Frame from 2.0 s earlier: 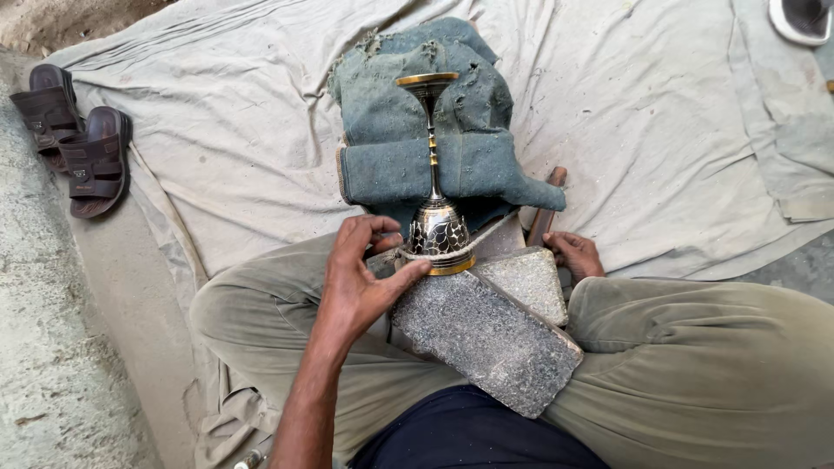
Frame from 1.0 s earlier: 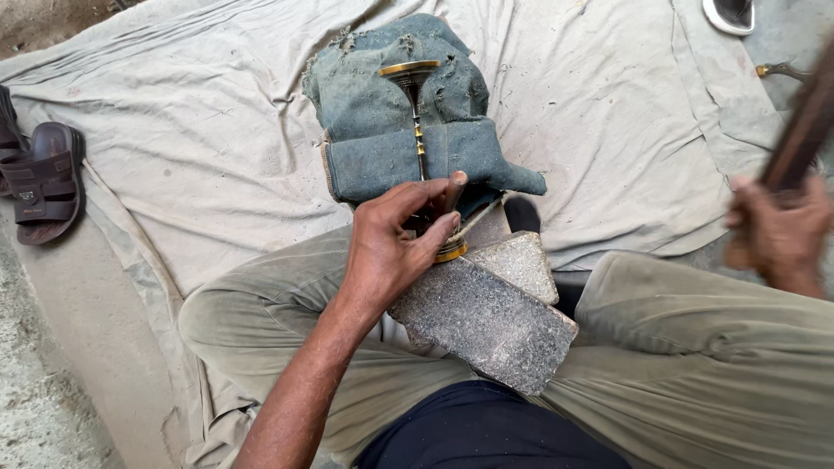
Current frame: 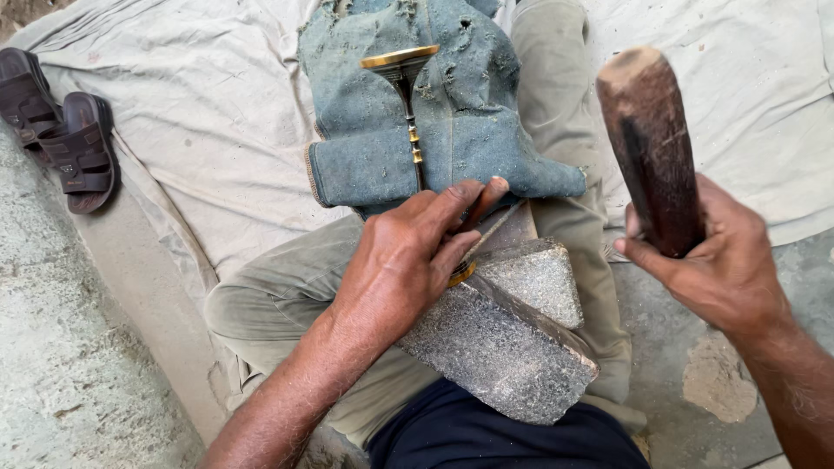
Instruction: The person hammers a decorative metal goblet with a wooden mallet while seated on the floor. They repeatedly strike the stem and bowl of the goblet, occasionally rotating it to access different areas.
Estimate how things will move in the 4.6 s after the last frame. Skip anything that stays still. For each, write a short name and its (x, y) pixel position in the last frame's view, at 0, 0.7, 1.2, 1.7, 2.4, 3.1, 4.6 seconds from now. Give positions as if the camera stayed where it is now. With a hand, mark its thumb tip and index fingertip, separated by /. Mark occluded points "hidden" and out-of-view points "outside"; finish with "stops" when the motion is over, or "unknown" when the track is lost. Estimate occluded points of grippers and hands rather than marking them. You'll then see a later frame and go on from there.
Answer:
dark wooden mallet stick: (655, 163) (681, 165) (723, 145) (642, 201) (532, 230) (532, 230) (616, 102)
small reddish-brown engraving chisel: (481, 206) (490, 212) (489, 213) (491, 229) (445, 282) hidden (456, 196)
left hand: (476, 241)/(477, 183) (479, 243)/(484, 195) (477, 246)/(485, 200) (475, 258)/(484, 219) (419, 293)/(424, 263) (415, 268)/(409, 245) (462, 233)/(451, 173)
right hand: (619, 247)/(636, 220) (642, 232)/(644, 192) (644, 234)/(650, 201) (654, 239)/(660, 207) (480, 231)/(491, 191) (564, 216)/(558, 189) (675, 182)/(649, 134)

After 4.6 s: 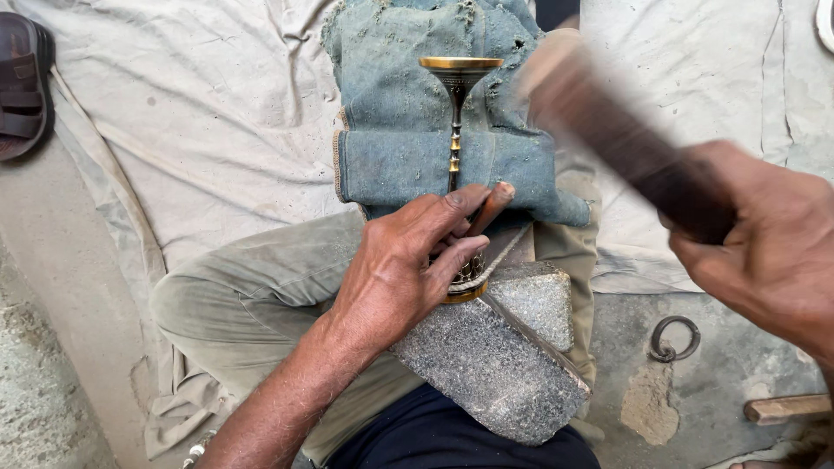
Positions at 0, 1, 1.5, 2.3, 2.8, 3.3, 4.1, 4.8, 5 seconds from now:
dark wooden mallet stick: (641, 150) (582, 183) (615, 157) (627, 156) (618, 144) (617, 165) (731, 113) (738, 115) (680, 134)
right hand: (670, 229)/(655, 183) (633, 211)/(631, 171) (646, 219)/(637, 187) (664, 220)/(654, 193) (642, 209)/(630, 167) (669, 215)/(656, 181) (666, 214)/(660, 171) (665, 210)/(668, 165) (675, 219)/(657, 192)

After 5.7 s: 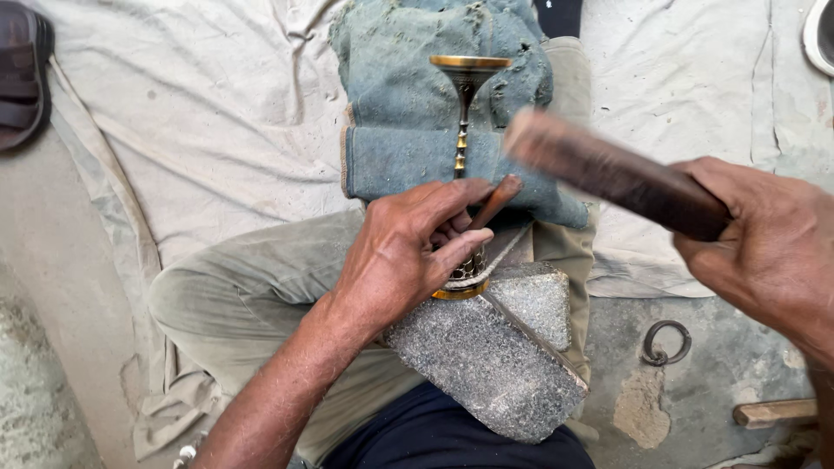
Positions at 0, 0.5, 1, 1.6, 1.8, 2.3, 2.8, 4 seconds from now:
dark wooden mallet stick: (623, 177) (766, 155) (755, 126) (732, 133) (691, 142) (774, 212) (651, 175) (577, 305)
left hand: (490, 243)/(493, 181) (491, 236)/(492, 175) (492, 236)/(503, 173) (493, 236)/(504, 175) (494, 238)/(502, 176) (497, 251)/(501, 191) (491, 242)/(491, 184) (421, 298)/(421, 271)
right hand: (672, 224)/(670, 194) (676, 218)/(692, 185) (666, 215)/(678, 179) (669, 224)/(671, 186) (676, 226)/(673, 192) (680, 242)/(698, 208) (687, 241)/(691, 202) (606, 309)/(612, 293)

